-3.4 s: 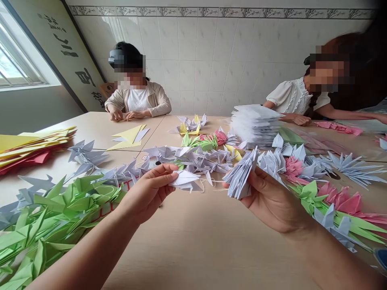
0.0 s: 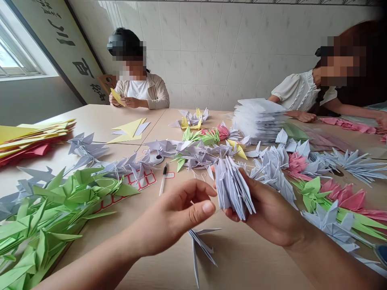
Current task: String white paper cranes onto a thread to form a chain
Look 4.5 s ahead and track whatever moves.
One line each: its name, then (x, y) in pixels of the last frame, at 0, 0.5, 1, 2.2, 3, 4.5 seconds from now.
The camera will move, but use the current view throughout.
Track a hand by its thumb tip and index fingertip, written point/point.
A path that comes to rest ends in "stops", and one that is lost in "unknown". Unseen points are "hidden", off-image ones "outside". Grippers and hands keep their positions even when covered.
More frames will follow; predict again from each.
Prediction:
stacked bundle of white paper cranes: (233, 188) (224, 195) (245, 168) (220, 196) (208, 193) (204, 195)
left hand: (217, 203)/(220, 202) (237, 217)/(230, 227) (186, 233)/(205, 218) (211, 199)/(212, 195) (201, 198)/(208, 192) (198, 207)/(205, 203)
right hand: (237, 168)/(224, 185) (220, 179)/(212, 204) (246, 155)/(234, 164) (227, 195)/(216, 195) (207, 197)/(203, 192) (205, 200)/(204, 188)

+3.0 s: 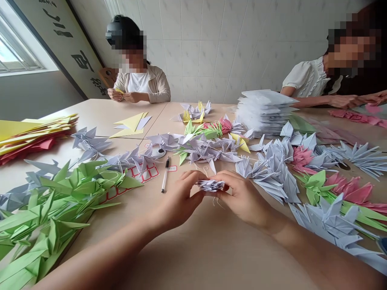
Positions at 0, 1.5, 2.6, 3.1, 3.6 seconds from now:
stacked bundle of white paper cranes: (210, 185) (206, 187) (202, 187) (201, 179) (202, 179)
left hand: (203, 190)/(210, 184) (199, 198)/(207, 195) (203, 194)/(202, 189) (204, 184)/(192, 190) (207, 183)/(201, 186)
right hand: (209, 189)/(205, 184) (207, 192)/(206, 180) (203, 192)/(201, 191) (201, 184)/(206, 190) (204, 184)/(207, 188)

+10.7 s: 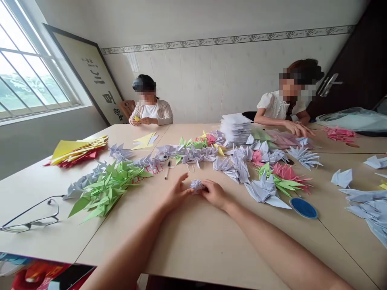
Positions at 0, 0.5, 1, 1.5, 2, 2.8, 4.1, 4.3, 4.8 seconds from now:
stacked bundle of white paper cranes: (197, 185) (202, 179) (201, 185) (203, 181) (236, 144) (223, 153) (224, 161) (223, 162) (227, 160)
left hand: (193, 186)/(190, 177) (201, 179)/(200, 179) (201, 184)/(202, 183) (202, 183)/(200, 182) (200, 179)/(200, 183) (198, 181)/(200, 183) stops
right hand: (195, 187)/(194, 184) (200, 183)/(200, 182) (202, 187)/(199, 183) (199, 183)/(201, 185) (231, 142)/(232, 142) (219, 153)/(220, 152) (216, 156)/(217, 154) (218, 158)/(219, 157) (221, 145)/(223, 145)

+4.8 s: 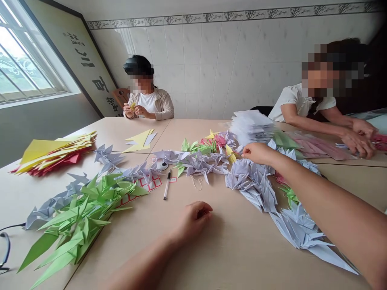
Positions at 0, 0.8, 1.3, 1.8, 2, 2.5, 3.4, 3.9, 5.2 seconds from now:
loose string of white paper cranes: (56, 200) (56, 200) (56, 200) (56, 200) (56, 200) (54, 201) (75, 198) (182, 231) (185, 233)
left hand: (211, 214)/(212, 214) (165, 181)/(164, 176) (145, 205)/(144, 198) (74, 201)/(67, 191) (60, 197)/(57, 191) (64, 191)/(60, 188) (65, 183)/(65, 172) unknown
right hand: (239, 156)/(242, 155) (213, 234)/(213, 242) (213, 235)/(211, 239) (213, 237)/(211, 239) (213, 237)/(212, 239) (212, 237)/(211, 237) (213, 239)/(212, 241) (212, 236)/(211, 237) (192, 211)/(192, 203)

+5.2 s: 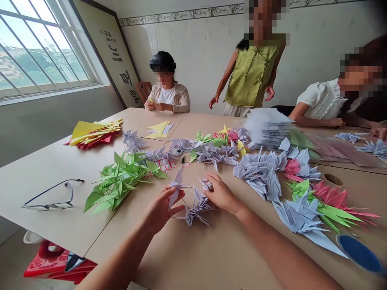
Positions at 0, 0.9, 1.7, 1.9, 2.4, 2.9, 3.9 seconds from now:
loose string of white paper cranes: (193, 203) (225, 207) (214, 183) (219, 178) (228, 199) (242, 192) (244, 197)
left hand: (178, 189)/(177, 189) (225, 180)/(223, 176) (204, 145)/(206, 148) (208, 148)/(211, 155) (212, 150)/(214, 153) (234, 166)/(233, 160) (224, 156)/(229, 161)
right hand: (201, 187)/(202, 181) (224, 188)/(221, 179) (226, 190)/(221, 192) (229, 196)/(223, 176) (244, 175)/(236, 181) (281, 167)/(268, 172) (243, 179)/(233, 168)

